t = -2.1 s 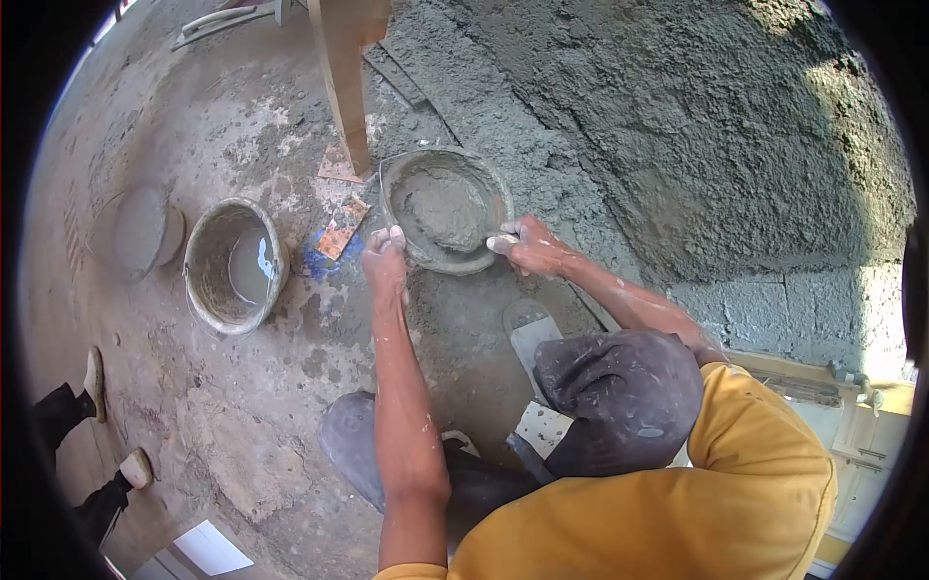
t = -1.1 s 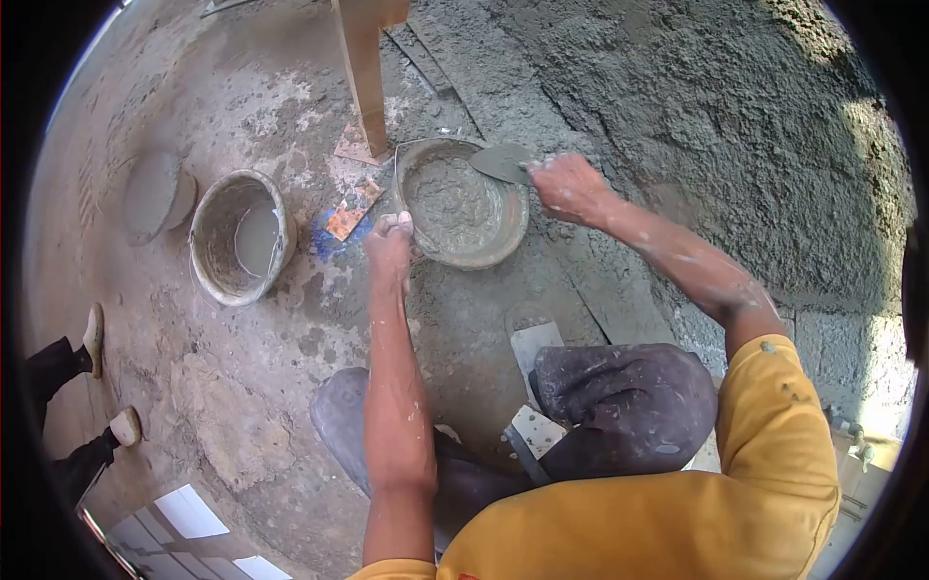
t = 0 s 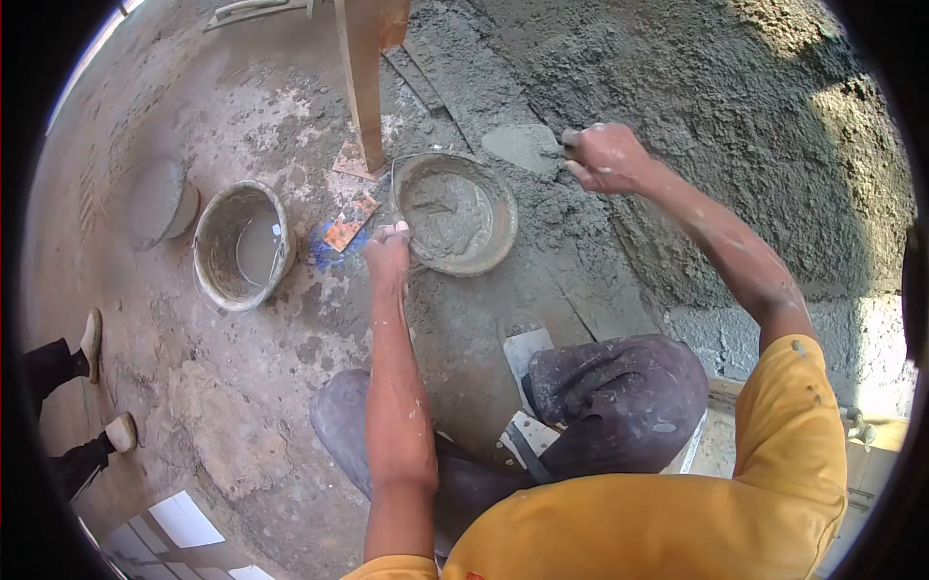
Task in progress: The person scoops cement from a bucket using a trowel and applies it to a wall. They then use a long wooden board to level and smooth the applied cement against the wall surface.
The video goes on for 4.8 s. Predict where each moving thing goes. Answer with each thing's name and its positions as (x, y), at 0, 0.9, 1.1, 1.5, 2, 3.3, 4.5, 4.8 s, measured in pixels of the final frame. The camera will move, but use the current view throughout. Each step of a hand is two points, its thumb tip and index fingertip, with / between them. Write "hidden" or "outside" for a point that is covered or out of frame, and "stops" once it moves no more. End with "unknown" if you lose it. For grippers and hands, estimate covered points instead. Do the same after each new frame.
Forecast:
cement-coated white bucket: (453, 213) (453, 210) (455, 210) (455, 211) (452, 212) (450, 219) (470, 252) (439, 262)
wooden-handled trowel: (537, 149) (524, 66) (618, 9) (466, 230) (549, 113) (598, 144) (482, 272) (483, 226)
left hand: (402, 223)/(407, 230) (399, 224)/(403, 230) (403, 223)/(406, 228) (404, 225)/(407, 229) (398, 227)/(401, 232) (411, 247)/(409, 263) (443, 275)/(424, 242) (406, 290)/(398, 282)
right hand: (579, 157)/(583, 156) (563, 71)/(561, 86) (637, 32)/(642, 47) (494, 244)/(500, 236) (609, 121)/(612, 138) (669, 152)/(662, 174) (505, 295)/(508, 279) (530, 254)/(534, 231)

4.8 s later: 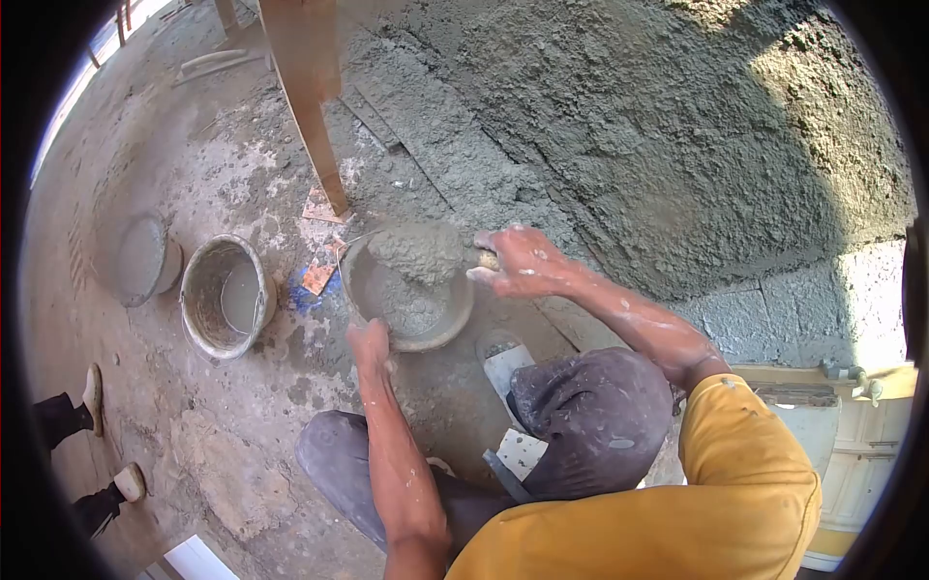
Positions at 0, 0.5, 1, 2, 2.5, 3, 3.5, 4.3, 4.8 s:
cement-coated white bucket: (408, 294) (405, 292) (417, 281) (424, 350) (478, 516) outside outside hidden hidden
wooden-handled trowel: (436, 255) (424, 197) (485, 140) (524, 146) (829, 66) hidden hidden hidden hidden
left hand: (380, 324)/(372, 318) (377, 333)/(375, 326) (395, 318)/(390, 316) (412, 421)/(388, 406) outside unknown
right hand: (482, 275)/(485, 253) (470, 196)/(486, 202) (528, 145)/(531, 149) (642, 168)/(629, 183) unknown

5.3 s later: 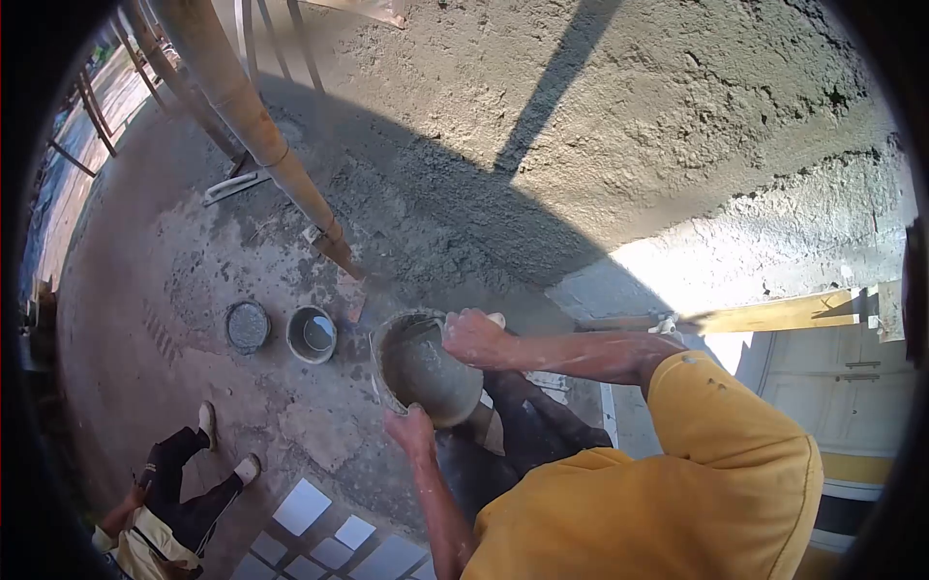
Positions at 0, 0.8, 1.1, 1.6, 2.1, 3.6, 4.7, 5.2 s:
cement-coated white bucket: (425, 368) (437, 408) (433, 405) (418, 441) (445, 423) (411, 443) (497, 390) (430, 394)
wooden-handled trowel: (436, 329) (460, 392) (453, 425) (623, 436) (641, 259) (609, 114) (516, 371) (513, 431)
left hand: (414, 411)/(396, 389) (422, 443)/(396, 409) (414, 449)/(396, 427) (412, 475)/(386, 464) (429, 458)/(413, 441) (409, 486)/(389, 479) (465, 429)/(442, 386) (425, 447)/(394, 433)
right hand: (463, 351)/(465, 344) (470, 415)/(478, 401) (490, 450)/(499, 440) (691, 419)/(686, 404) (682, 279)/(691, 274) (658, 153)/(661, 161) (535, 390)/(533, 370) (577, 451)/(573, 411)

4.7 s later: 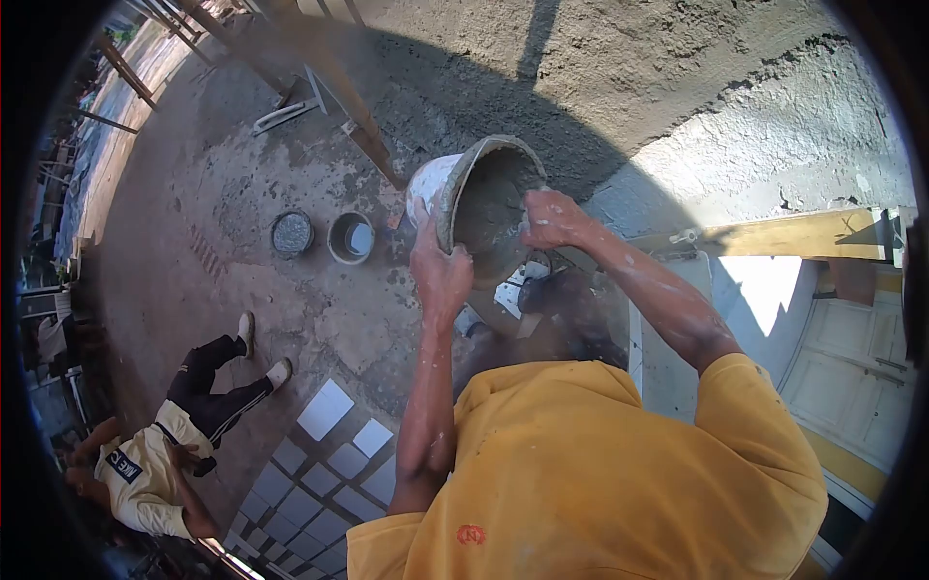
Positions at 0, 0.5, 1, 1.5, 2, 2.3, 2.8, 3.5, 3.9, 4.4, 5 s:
cement-coated white bucket: (479, 207) (435, 243) (417, 311) (497, 208) (467, 201) (441, 226) (391, 250) (426, 240) (447, 176) (391, 198) (392, 181)
wooden-handled trowel: (511, 217) (472, 209) hidden (489, 216) (493, 212) (466, 235) (397, 239) (530, 6) (450, 201) (356, 141) (403, 192)
left hand: (448, 244)/(429, 198) (423, 290)/(399, 281) (410, 348)/(390, 335) (460, 251)/(447, 218) (440, 243)/(427, 195) (413, 266)/(392, 216) (386, 297)/(363, 291) (418, 278)/(400, 269) (411, 215)/(404, 185) (369, 233)/(358, 209) (373, 220)/(361, 195)
right hand: (528, 236)/(529, 220) (531, 233)/(536, 210) outside (507, 248)/(506, 240) (508, 230)/(514, 226) (485, 243)/(493, 232) (433, 255)/(448, 232) (557, 13)/(577, 16) (474, 205)/(479, 203) (437, 205)/(443, 186) (435, 202)/(441, 198)

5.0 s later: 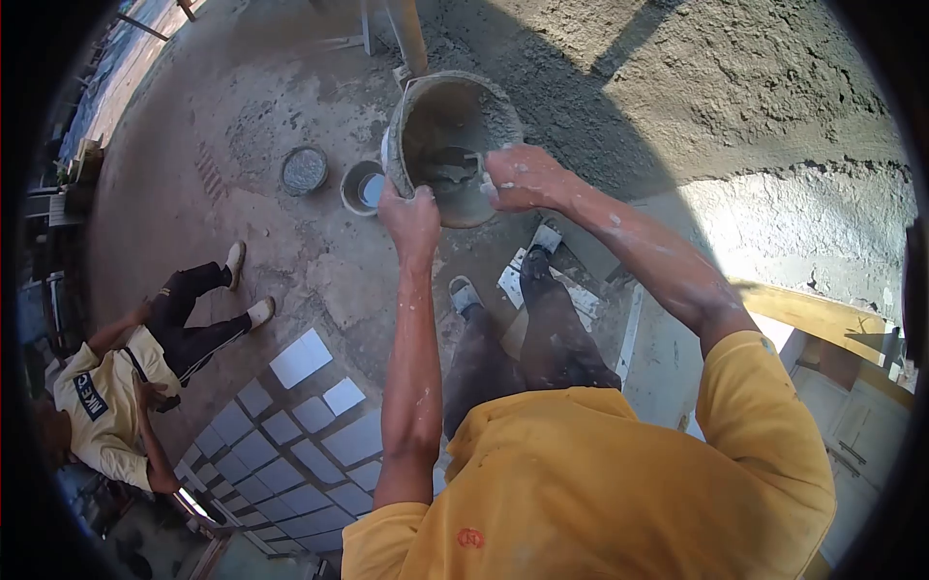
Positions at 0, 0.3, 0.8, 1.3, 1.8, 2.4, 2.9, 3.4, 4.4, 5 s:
cement-coated white bucket: (454, 148) (458, 153) (462, 154) (400, 202) (402, 265) (465, 174) (445, 192) (479, 195) (423, 231) (433, 203)
wooden-handled trowel: (462, 162) (475, 123) (454, 186) (443, 104) hidden (477, 199) (522, 172) (510, 204) (485, 5) (550, 14)
left hand: (422, 186)/(413, 154) (429, 194)/(416, 159) (431, 211)/(407, 175) (395, 249)/(371, 245) (402, 303)/(382, 305) (422, 221)/(404, 183) (411, 246)/(391, 205) (435, 256)/(408, 187) (423, 269)/(400, 273) (422, 247)/(404, 248)
right hand: (495, 184)/(501, 181) (499, 163)/(501, 152) (483, 203)/(498, 204) (501, 118)/(523, 107) unknown

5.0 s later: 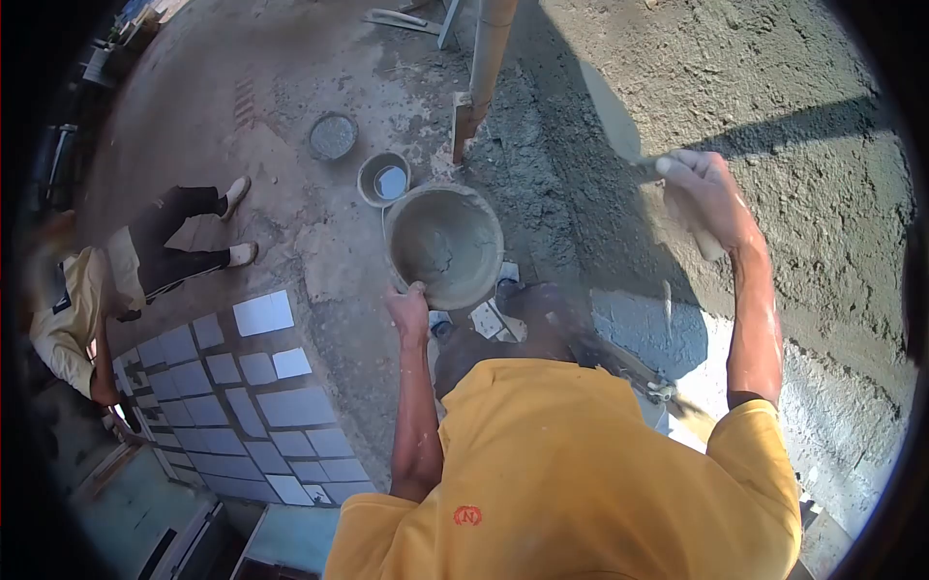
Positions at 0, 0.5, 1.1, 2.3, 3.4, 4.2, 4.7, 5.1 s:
cement-coated white bucket: (443, 246) (466, 244) (428, 284) (384, 285) (391, 270) (440, 209) (415, 155) (415, 155)
wooden-handled trowel: (633, 148) (472, 263) (468, 255) (607, 124) (395, 271) (442, 221) (416, 162) (416, 162)
left hand: (417, 286)/(401, 277) (404, 281)/(406, 239) (391, 323)/(394, 290) (369, 317)/(350, 304) (355, 301)/(349, 290) (335, 257)/(331, 259) (339, 197)/(337, 204) (267, 115)/(275, 119)
right hand: (670, 171)/(664, 183) (491, 300)/(496, 299) (458, 315)/(464, 307) (670, 109)/(664, 130) (421, 295)/(434, 288) (459, 233)/(462, 232) (406, 193)/(406, 203) (356, 126)/(367, 136)

